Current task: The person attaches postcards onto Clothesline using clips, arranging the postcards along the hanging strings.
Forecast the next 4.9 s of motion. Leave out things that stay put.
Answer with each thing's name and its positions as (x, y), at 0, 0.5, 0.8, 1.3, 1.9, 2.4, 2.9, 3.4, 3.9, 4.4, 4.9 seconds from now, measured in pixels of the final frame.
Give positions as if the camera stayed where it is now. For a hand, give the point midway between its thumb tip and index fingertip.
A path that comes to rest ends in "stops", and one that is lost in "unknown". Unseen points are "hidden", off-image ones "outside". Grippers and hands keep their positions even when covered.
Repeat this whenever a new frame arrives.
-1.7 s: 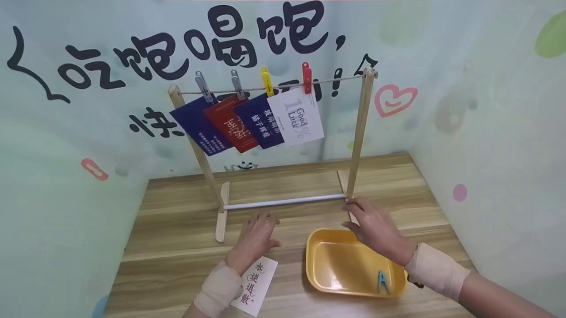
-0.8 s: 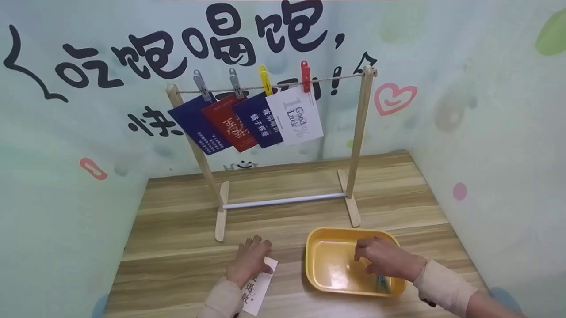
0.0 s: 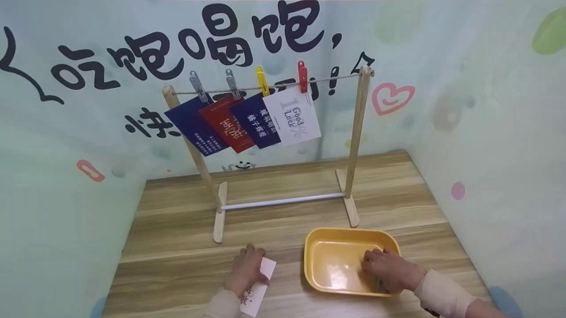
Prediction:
pale pink postcard with red characters: (253, 286) (253, 286) (252, 284) (251, 283) (256, 284) (262, 281) (263, 275) (269, 260) (276, 242) (279, 223) (284, 201)
light blue clothespin: (380, 283) (376, 281) (373, 281) (368, 280) (363, 277) (361, 273) (360, 267) (358, 255) (363, 238) (359, 213) (355, 190)
left hand: (266, 262) (261, 264) (260, 263) (258, 259) (256, 253) (259, 253) (260, 247) (264, 234) (270, 219) (274, 201) (277, 180)
right hand: (375, 269) (370, 266) (369, 268) (363, 274) (360, 270) (358, 272) (351, 266) (356, 252) (360, 235) (354, 210) (349, 185)

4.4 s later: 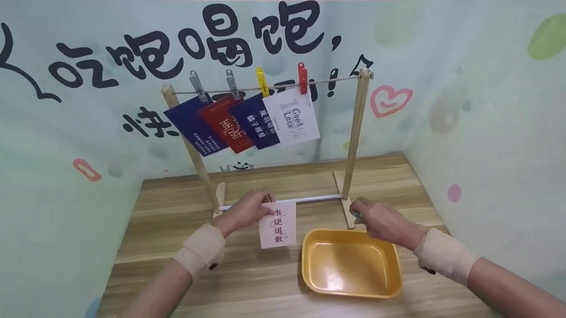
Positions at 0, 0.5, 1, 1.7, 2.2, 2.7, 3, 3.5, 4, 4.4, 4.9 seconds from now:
pale pink postcard with red characters: (278, 223) (283, 201) (295, 183) (310, 155) (319, 138) (322, 119) (322, 112) (322, 111) (322, 114) stops
light blue clothespin: (357, 215) (354, 191) (354, 168) (353, 141) (351, 118) (349, 95) (344, 82) (341, 75) (338, 79) stops
left hand: (272, 202) (275, 180) (288, 163) (305, 136) (316, 117) (314, 100) (315, 94) (316, 92) (317, 94) (317, 94) (309, 98)
right hand: (352, 212) (347, 187) (349, 162) (346, 133) (347, 109) (347, 82) (341, 67) (341, 57) (337, 61) (334, 62) (329, 57)

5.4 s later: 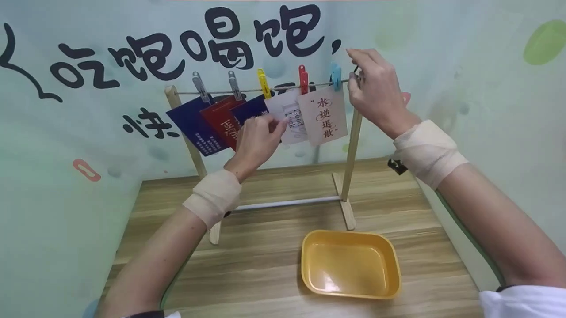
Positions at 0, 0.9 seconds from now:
left hand: (284, 118) (222, 165)
right hand: (348, 55) (386, 121)

